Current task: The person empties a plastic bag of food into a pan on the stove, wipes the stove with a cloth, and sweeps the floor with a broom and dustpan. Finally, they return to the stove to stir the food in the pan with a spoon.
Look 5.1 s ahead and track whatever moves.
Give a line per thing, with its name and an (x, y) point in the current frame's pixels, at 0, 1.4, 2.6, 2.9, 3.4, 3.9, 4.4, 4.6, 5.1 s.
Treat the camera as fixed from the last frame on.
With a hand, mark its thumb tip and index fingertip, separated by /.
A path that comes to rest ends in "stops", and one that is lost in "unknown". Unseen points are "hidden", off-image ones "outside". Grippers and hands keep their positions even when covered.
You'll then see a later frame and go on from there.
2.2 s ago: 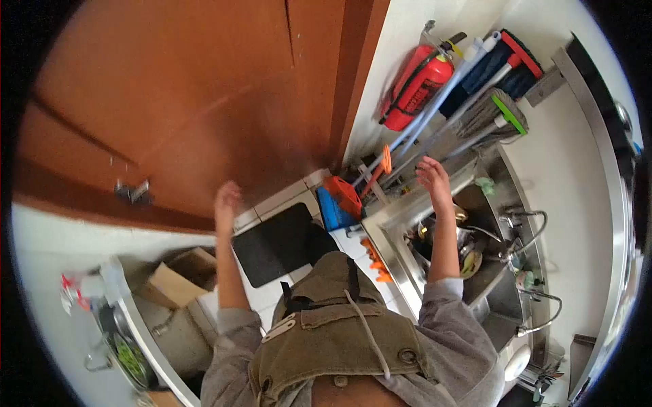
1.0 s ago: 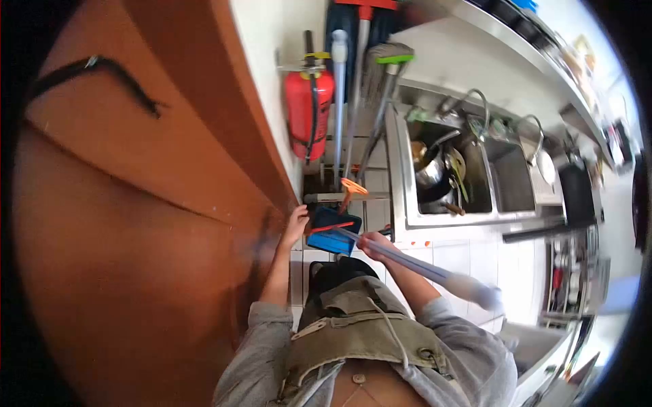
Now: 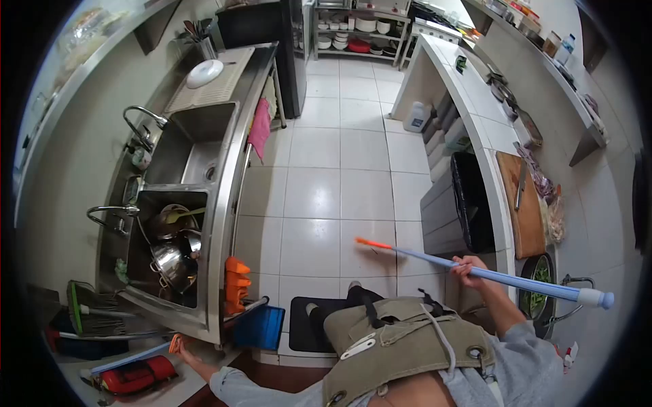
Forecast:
orange broom with blue handle: (464, 269) (393, 104) (379, 17) (367, 29) (406, 32) (423, 29) (430, 45) (429, 47) (434, 45)
blue dustpan with orange handle: (257, 327) (288, 268) (316, 117) (328, 104) (337, 76) (333, 68) (345, 64) stops
left hand: (181, 339)/(181, 341) (251, 237)/(255, 245) (296, 63)/(294, 66) (302, 46)/(302, 51) (318, 18)/(314, 20) (321, 24)/(317, 24) (331, 13)/(328, 16) (334, 17)/(330, 19) (340, 19)/(337, 20)
right hand: (462, 262)/(457, 256) (385, 109)/(387, 110) (372, 24)/(372, 25) (360, 36)/(358, 38) (402, 37)/(402, 40) (424, 32)/(425, 36) (429, 48)/(430, 50) (429, 52)/(428, 53) (435, 48)/(436, 51)

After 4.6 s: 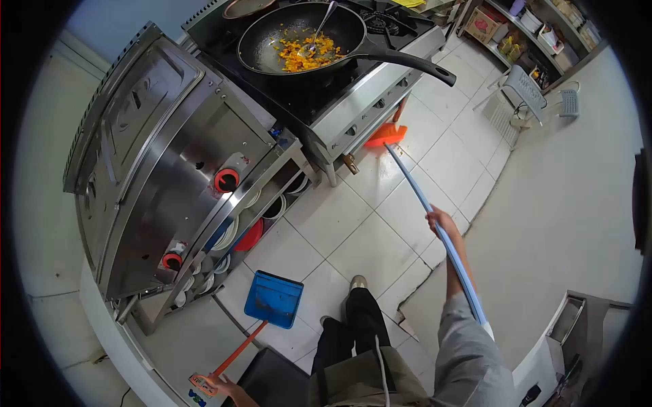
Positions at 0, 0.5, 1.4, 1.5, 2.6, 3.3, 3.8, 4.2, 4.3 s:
orange broom with blue handle: (430, 212) (460, 231) (502, 266) (514, 269) (325, 400) (461, 358) (525, 276) (484, 302) (476, 318)
blue dustpan with orange handle: (273, 300) (277, 295) (282, 302) (278, 308) (222, 385) (287, 326) (333, 271) (341, 266) (339, 267)
left hand: (209, 377)/(207, 375) (212, 364)/(212, 364) (195, 379)/(197, 377) (190, 385)/(192, 383) outside (237, 326)/(234, 321) (324, 256)/(322, 259) (327, 244)/(326, 251) (323, 246)/(322, 253)
right hand: (429, 215)/(425, 208) (465, 242)/(461, 231) (517, 283)/(511, 279) (523, 285)/(518, 286) (331, 404)/(331, 406) (476, 374)/(470, 365) (526, 281)/(521, 269) (492, 306)/(484, 296) (500, 332)/(490, 319)

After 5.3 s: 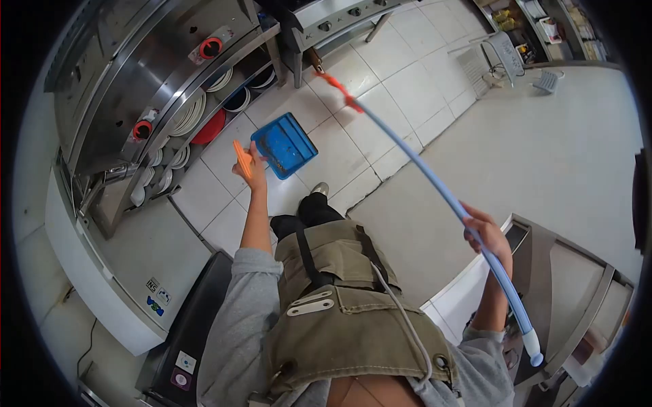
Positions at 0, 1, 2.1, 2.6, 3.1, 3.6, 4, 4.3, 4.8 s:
orange broom with blue handle: (443, 191) (365, 204) (345, 197) (315, 267) (323, 336) (331, 389) outside outside outside
blue dustpan with orange handle: (283, 147) (266, 158) (244, 182) (263, 187) (299, 270) (368, 360) (391, 386) (406, 400) (408, 403)
left hand: (255, 143)/(256, 151) (243, 163)/(244, 172) (221, 189)/(226, 199) (218, 185)/(206, 179) (267, 251)/(260, 256) (380, 354)/(369, 353) (413, 380)/(411, 379) (422, 397)/(425, 396) (417, 401)/(416, 400)
right hand: (464, 217)/(457, 203) (409, 271)/(408, 249) (354, 218)/(353, 198) (316, 333)/(326, 316) (296, 379)/(307, 367) (320, 403)/(323, 395) outside outside outside

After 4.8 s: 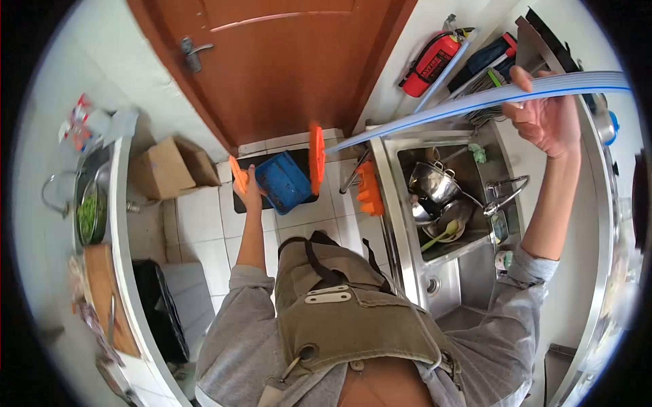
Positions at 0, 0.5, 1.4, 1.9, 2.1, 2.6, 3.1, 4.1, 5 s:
orange broom with blue handle: (479, 100) (470, 61) (476, 107) (481, 119) (481, 119) hidden hidden hidden hidden
blue dustpan with orange handle: (281, 183) (346, 99) (366, 110) (355, 133) (346, 155) hidden hidden hidden hidden
left hand: (253, 169)/(254, 179) (350, 92)/(343, 91) (364, 103)/(360, 106) (348, 121)/(336, 113) (349, 153)/(347, 142) (354, 314)/(356, 312) (370, 400)/(370, 399) outside outside
right hand: (556, 88)/(543, 112) (470, 45)/(465, 53) (481, 104)/(472, 99) (447, 173)/(444, 175) (368, 278)/(374, 276) (325, 395)/(329, 394) outside outside unknown

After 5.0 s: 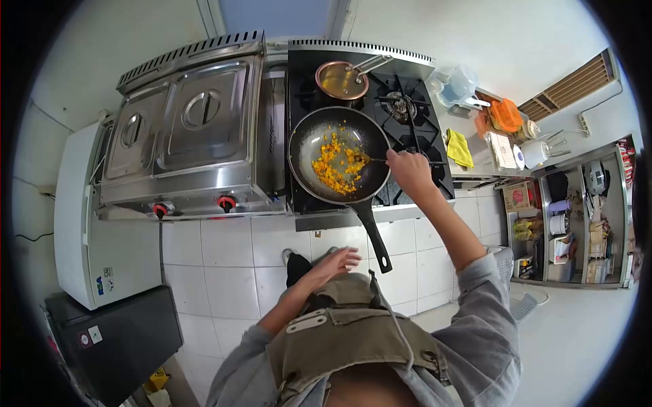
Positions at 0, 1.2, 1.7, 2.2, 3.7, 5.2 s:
metal spoon: (371, 159) (357, 158) (372, 150) (348, 158) (381, 174) (380, 185)
left hand: (346, 249)/(356, 253) (359, 250)/(365, 253) (361, 250)/(366, 253) (360, 248)/(365, 252) (354, 249)/(360, 252) (355, 245)/(361, 249)
right hand: (393, 162)/(394, 160) (376, 161)/(379, 163) (384, 160)/(383, 161) (361, 166)/(363, 171) (397, 178)/(402, 183) (399, 207)/(402, 207)

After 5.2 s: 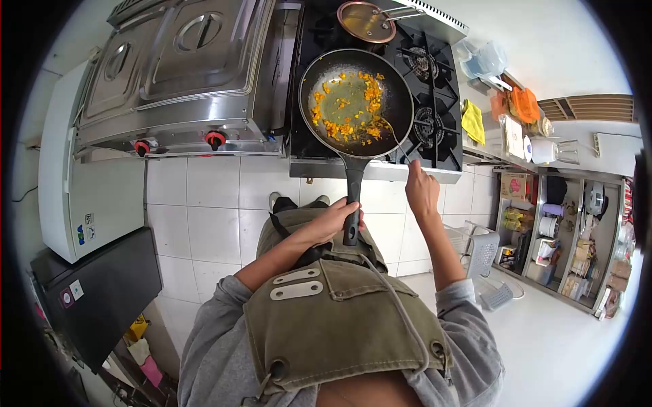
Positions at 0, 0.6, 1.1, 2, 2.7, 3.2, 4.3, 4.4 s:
metal spoon: (395, 140) (406, 125) (394, 102) (356, 126) (400, 94) (371, 122) (375, 130) (376, 128)
right hand: (410, 168)/(414, 169) (424, 146)/(426, 151) (402, 119)/(405, 120) (375, 121)/(378, 129) (408, 112)/(413, 120) (394, 136)/(398, 144) (398, 142)/(401, 151) (396, 141)/(399, 150)

